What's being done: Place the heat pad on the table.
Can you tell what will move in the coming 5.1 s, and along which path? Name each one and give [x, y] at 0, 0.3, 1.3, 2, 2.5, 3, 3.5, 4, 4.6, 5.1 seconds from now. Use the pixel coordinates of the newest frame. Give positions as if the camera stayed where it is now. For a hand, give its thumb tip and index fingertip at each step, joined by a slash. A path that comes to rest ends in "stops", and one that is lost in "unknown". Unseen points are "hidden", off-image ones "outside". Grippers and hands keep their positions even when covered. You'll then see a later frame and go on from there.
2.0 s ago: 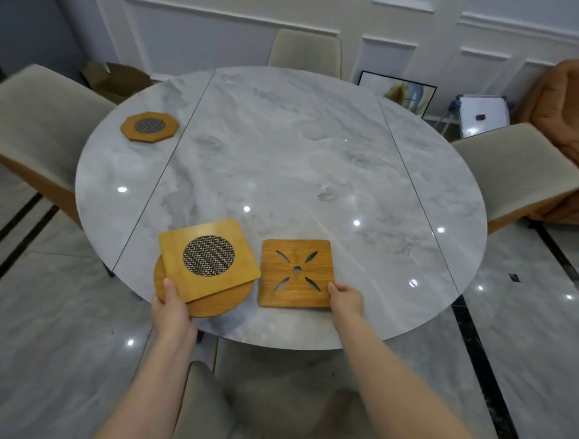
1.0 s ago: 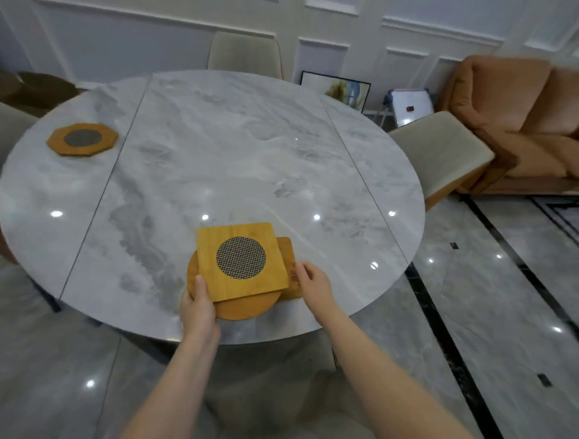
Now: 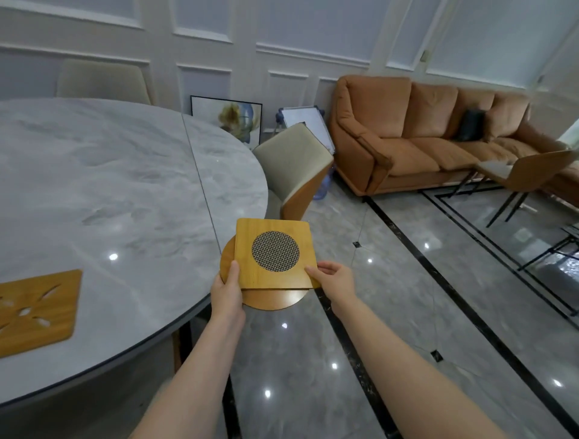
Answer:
round wooden smiley heat pad: [266, 271] [291, 225] [309, 133] [254, 123] [245, 135] [231, 150] [230, 161] stops
square yellow heat pad with mesh center: [275, 252] [297, 212] [311, 123] [247, 119] [239, 136] [234, 151] [230, 170] [234, 177] [239, 174] [242, 174]
left hand: [236, 260]/[238, 259] [267, 217]/[267, 218] [299, 129]/[292, 135] [244, 127]/[243, 127] [247, 143]/[242, 148] [244, 159]/[239, 162] [244, 176]/[237, 182] [249, 183]/[243, 188] [253, 181]/[248, 184] [256, 181]/[249, 184]
right hand: [305, 268]/[312, 266] [323, 224]/[328, 224] [327, 127]/[326, 126] [261, 120]/[256, 124] [243, 124]/[239, 131] [233, 138]/[229, 144] [229, 149]/[230, 152] [247, 170]/[223, 162] [250, 168]/[227, 164] [250, 167]/[227, 164]

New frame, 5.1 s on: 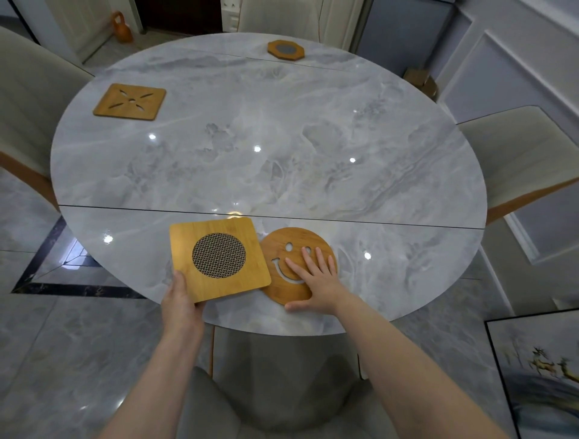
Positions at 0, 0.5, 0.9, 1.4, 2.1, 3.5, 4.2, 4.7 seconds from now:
square yellow heat pad with mesh center: [219, 255] [221, 256] [221, 256] [261, 260] [494, 310] [567, 139] [485, 105] [445, 130]
left hand: [177, 269]/[187, 261] [179, 269]/[188, 263] [181, 269]/[191, 264] [220, 268]/[232, 263] [441, 303]/[439, 298] [537, 146]/[525, 151] [470, 120]/[469, 119] [442, 152]/[447, 151]
right hand: [285, 306]/[287, 257] [286, 306]/[288, 257] [287, 306]/[287, 256] [322, 265]/[316, 277] [524, 334]/[517, 322] outside/[575, 146] [498, 115]/[481, 106] [452, 131]/[434, 125]

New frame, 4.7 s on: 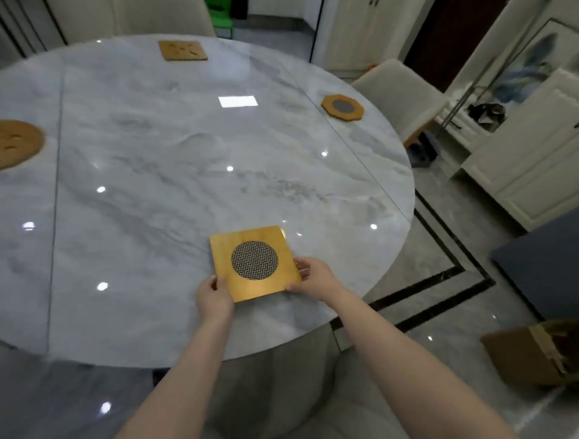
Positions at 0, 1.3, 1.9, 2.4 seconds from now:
left hand: [221, 275]/[228, 284] [259, 305]/[226, 282] [261, 304]/[224, 280] [255, 314]/[234, 290]
right hand: [285, 289]/[292, 262] [293, 290]/[298, 269] [293, 290]/[297, 270] [300, 294]/[301, 276]

